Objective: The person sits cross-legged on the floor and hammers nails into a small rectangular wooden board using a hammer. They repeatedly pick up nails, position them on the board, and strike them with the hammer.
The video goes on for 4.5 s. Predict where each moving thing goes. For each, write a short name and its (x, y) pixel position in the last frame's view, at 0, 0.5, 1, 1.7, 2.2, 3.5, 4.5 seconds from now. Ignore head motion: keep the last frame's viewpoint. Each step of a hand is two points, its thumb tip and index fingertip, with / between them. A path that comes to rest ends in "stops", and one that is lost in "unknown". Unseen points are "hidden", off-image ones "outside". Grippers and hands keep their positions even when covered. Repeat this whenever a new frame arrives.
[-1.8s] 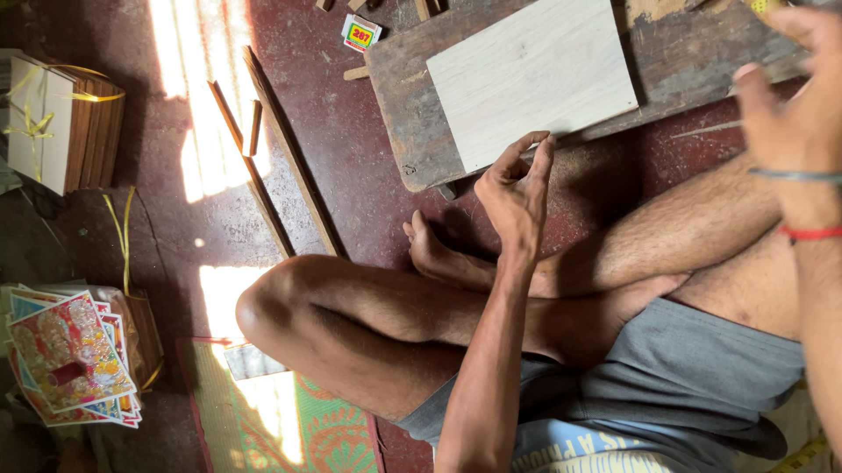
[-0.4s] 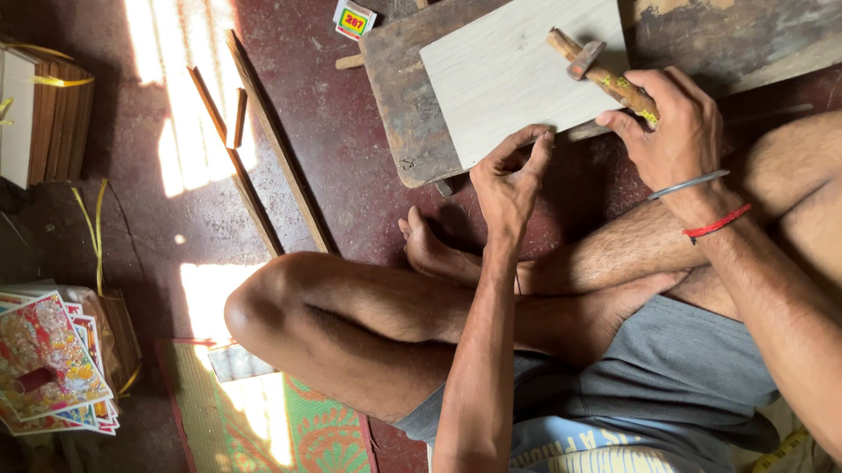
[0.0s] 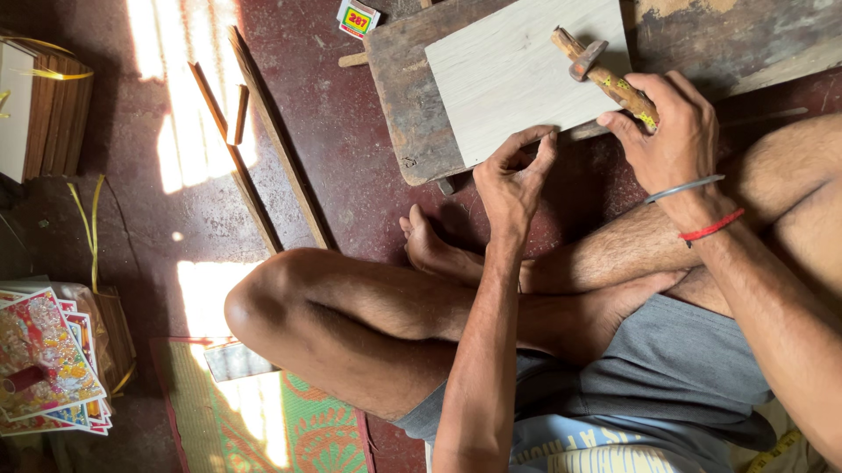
wooden-handled hammer: (610, 83) (616, 136) (610, 112) (600, 103) (588, 138) (624, 97) (591, 112)
pale rectangular wooden board: (529, 68) (538, 78) (551, 75) (534, 77) (542, 76) (529, 75) (526, 71)
right hand: (600, 116)/(629, 84) (614, 160)/(637, 103) (580, 144)/(616, 82) (582, 131)/(607, 72) (598, 155)/(631, 96) (621, 119)/(671, 62) (587, 135)/(606, 86)

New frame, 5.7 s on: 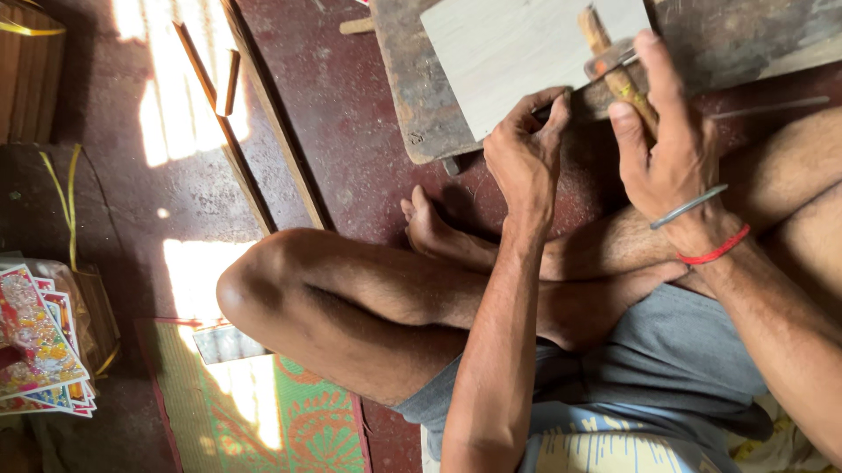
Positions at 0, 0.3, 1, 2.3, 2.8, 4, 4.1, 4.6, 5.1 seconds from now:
wooden-handled hammer: (621, 81) (611, 92) (614, 91) (624, 83) (597, 93) (602, 87) (626, 84) (585, 92) (694, 49)
pale rectangular wooden board: (537, 47) (535, 51) (531, 61) (512, 74) (507, 75) (516, 79) (512, 79) (521, 67) (562, 55)
left hand: (562, 103)/(554, 94) (561, 106)/(552, 98) (535, 131)/(533, 109) (537, 129)/(533, 102) (537, 129)/(533, 102) (541, 125)/(535, 99) (537, 128)/(532, 100) (537, 124)/(530, 99) (529, 136)/(523, 120)
right hand: (613, 109)/(642, 46) (609, 114)/(632, 61) (615, 113)/(647, 45) (608, 113)/(652, 52) (597, 109)/(617, 54) (601, 110)/(612, 55) (615, 106)/(637, 53) (592, 115)/(613, 53) (701, 79)/outside

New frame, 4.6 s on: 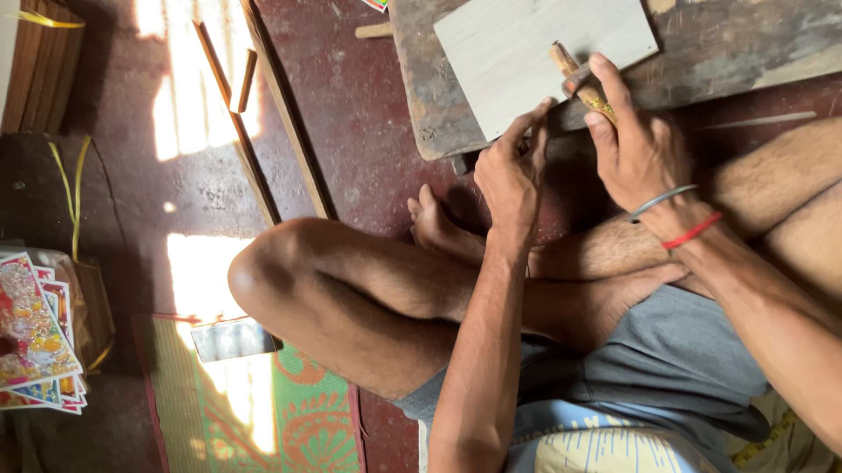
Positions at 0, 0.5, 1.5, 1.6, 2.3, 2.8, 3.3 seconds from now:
wooden-handled hammer: (591, 97) (695, 58) (745, 49) (756, 50) stops
pale rectangular wooden board: (545, 50) (581, 43) (609, 133) (651, 155) outside outside outside
left hand: (546, 124)/(540, 100) (538, 135)/(532, 121) (480, 193)/(479, 186) (501, 197)/(505, 190) (348, 133)/(339, 121) (383, 102)/(372, 82) (439, 7)/outside
right hand: (599, 116)/(620, 58) (704, 82)/outside (735, 105)/(747, 101) (696, 125)/(678, 138) outside outside outside

